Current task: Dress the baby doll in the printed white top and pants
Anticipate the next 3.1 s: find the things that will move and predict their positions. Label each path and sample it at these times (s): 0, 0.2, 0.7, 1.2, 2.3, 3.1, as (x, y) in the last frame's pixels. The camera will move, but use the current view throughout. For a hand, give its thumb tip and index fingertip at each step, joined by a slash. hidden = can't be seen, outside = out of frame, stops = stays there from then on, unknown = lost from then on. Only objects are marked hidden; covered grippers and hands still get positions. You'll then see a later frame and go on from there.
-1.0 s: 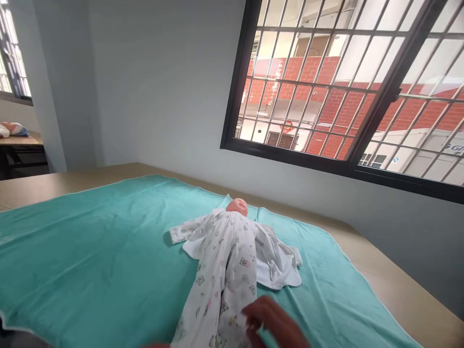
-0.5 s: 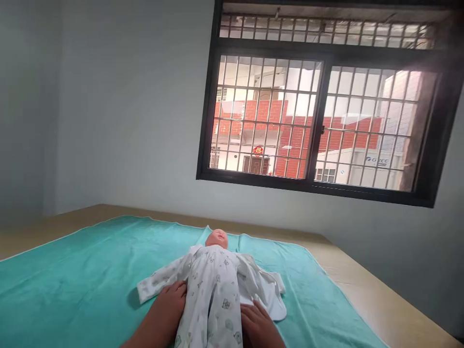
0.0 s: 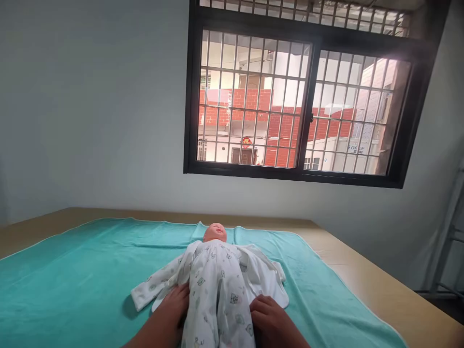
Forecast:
printed white baby top: (214, 264) (212, 264) (213, 264) (217, 267) (201, 275) (213, 273)
left hand: (186, 312)/(202, 295) (182, 306)/(192, 307) (184, 312)/(169, 330) (171, 280)/(160, 294) (178, 274)/(176, 275) (197, 258)/(204, 261)
right hand: (253, 318)/(250, 332) (253, 320)/(251, 340) (254, 325)/(250, 337) (274, 285)/(278, 291) (231, 262)/(230, 268) (231, 309)/(235, 296)

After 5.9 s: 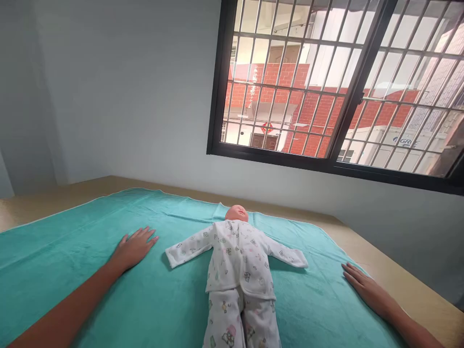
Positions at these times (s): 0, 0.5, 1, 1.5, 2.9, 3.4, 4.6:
left hand: (155, 238)/(155, 230) (185, 248)/(190, 233) (167, 251)/(177, 243) (159, 235)/(161, 229) (231, 220)/(228, 227) (236, 222)/(233, 227) (242, 218)/(240, 220)

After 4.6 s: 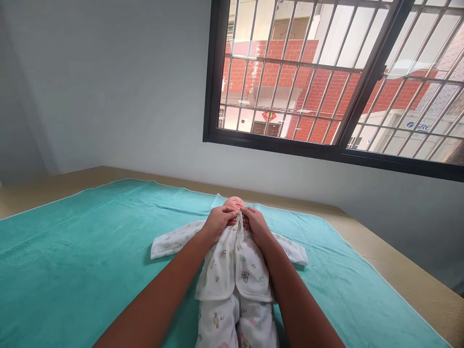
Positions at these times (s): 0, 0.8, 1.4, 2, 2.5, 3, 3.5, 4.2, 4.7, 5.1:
left hand: (241, 212)/(238, 214) (237, 215)/(234, 210) (236, 215)/(234, 211) (230, 233)/(236, 233) (235, 226)/(236, 227) (239, 226)/(242, 230) (238, 229)/(240, 232) (238, 231)/(237, 224) (229, 259)/(236, 256) (235, 259)/(235, 264)
right hand: (241, 207)/(242, 214) (239, 216)/(241, 216) (237, 218)/(239, 218) (235, 232)/(242, 240) (241, 233)/(245, 237) (245, 228)/(245, 234) (243, 230)/(243, 233) (242, 231)/(242, 231) (235, 260)/(243, 264) (239, 257)/(243, 263)

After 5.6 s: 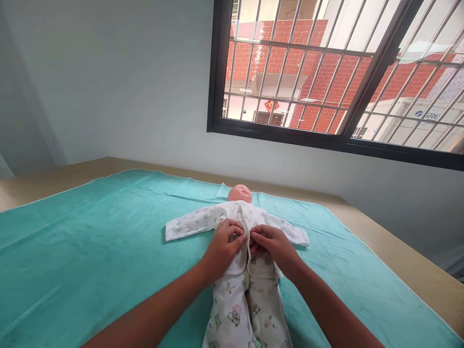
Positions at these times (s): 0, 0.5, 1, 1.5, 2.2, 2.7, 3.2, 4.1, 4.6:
left hand: (245, 236)/(246, 240) (246, 239)/(247, 243) (243, 241)/(245, 243) (245, 238)/(248, 242) (229, 230)/(231, 234) (179, 212)/(170, 219) (175, 203)/(172, 202) (180, 213)/(183, 205) (200, 214)/(203, 210)
right hand: (250, 234)/(250, 239) (249, 238)/(247, 238) (247, 240)/(246, 238) (248, 244)/(247, 238) (273, 224)/(267, 222) (303, 232)/(306, 237) unknown

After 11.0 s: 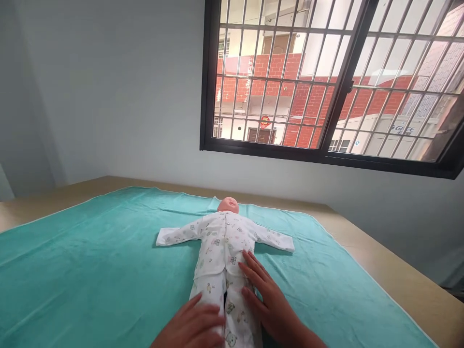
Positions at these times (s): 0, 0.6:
right hand: (243, 288)/(239, 263) (260, 285)/(255, 282)

